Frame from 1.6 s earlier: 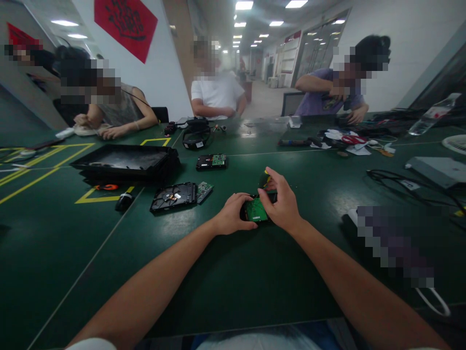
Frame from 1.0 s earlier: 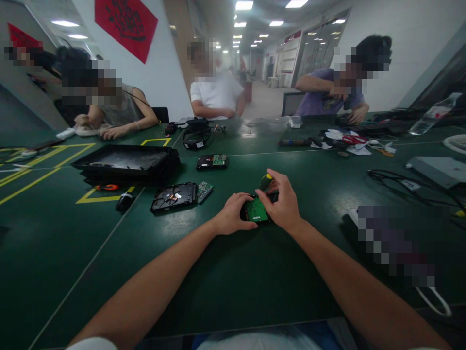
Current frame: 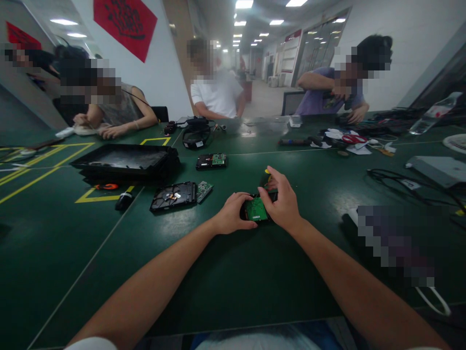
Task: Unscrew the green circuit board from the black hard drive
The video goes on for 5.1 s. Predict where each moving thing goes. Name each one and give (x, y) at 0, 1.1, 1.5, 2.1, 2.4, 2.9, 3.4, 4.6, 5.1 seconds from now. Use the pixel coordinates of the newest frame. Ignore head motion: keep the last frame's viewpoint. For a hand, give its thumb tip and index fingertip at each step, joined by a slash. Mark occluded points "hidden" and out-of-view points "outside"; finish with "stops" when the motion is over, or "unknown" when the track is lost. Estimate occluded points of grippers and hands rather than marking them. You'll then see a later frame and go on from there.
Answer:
right hand: (262, 190)/(268, 167) (261, 190)/(267, 168) (263, 190)/(266, 167) (262, 189)/(269, 167) (262, 190)/(268, 167) (261, 190)/(265, 167) (258, 193)/(263, 168) (274, 175)/(260, 175) (274, 174)/(261, 178)

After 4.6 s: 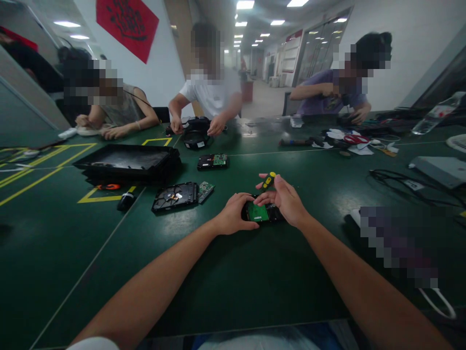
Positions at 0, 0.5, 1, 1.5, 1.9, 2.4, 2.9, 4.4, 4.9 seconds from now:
right hand: (275, 175)/(261, 176) (275, 174)/(262, 178) (274, 175)/(266, 182) (274, 175)/(261, 181) (277, 173)/(261, 178) (273, 177)/(265, 183) (270, 180)/(262, 184) (272, 178)/(269, 184) (273, 176)/(263, 182)

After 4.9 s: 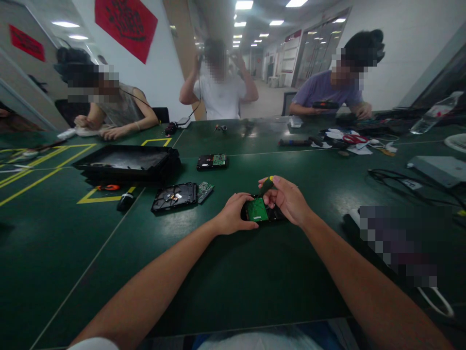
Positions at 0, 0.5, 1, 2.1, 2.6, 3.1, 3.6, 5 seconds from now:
green and yellow screwdriver: (265, 187) (267, 186) (266, 184) (269, 177) (274, 179) (270, 181) (264, 181) (272, 183)
left hand: (257, 227)/(257, 200) (257, 226)/(257, 199) (258, 222)/(256, 197) (257, 214)/(256, 189) (258, 217)/(257, 192) (258, 219)/(257, 193) (257, 220)/(257, 195) (262, 223)/(260, 198)
right hand: (273, 175)/(263, 181) (276, 174)/(264, 181) (274, 175)/(263, 178) (278, 175)/(266, 173) (282, 173)/(268, 174) (278, 172)/(265, 177) (272, 171)/(260, 177) (281, 174)/(270, 181)

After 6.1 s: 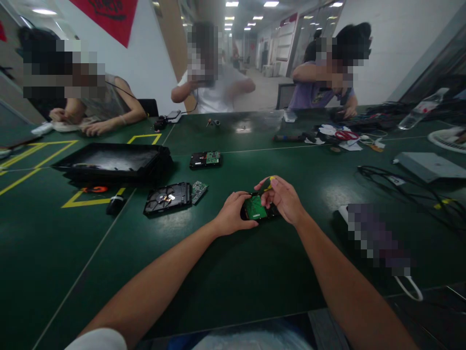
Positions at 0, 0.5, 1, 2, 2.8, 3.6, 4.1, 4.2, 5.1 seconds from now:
left hand: (257, 224)/(254, 196) (257, 225)/(254, 199) (256, 225)/(253, 197) (256, 224)/(255, 197) (255, 223)/(253, 198) (255, 222)/(254, 197) (256, 221)/(250, 190) stops

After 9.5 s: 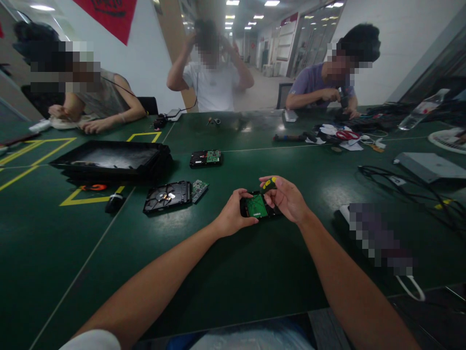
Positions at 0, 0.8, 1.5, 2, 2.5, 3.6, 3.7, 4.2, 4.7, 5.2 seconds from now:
right hand: (275, 179)/(263, 180) (274, 181)/(264, 181) (282, 176)/(270, 176) (282, 176)/(270, 176) (280, 176)/(268, 177) (261, 188)/(273, 165) (261, 187)/(274, 163) (266, 189)/(281, 165) stops

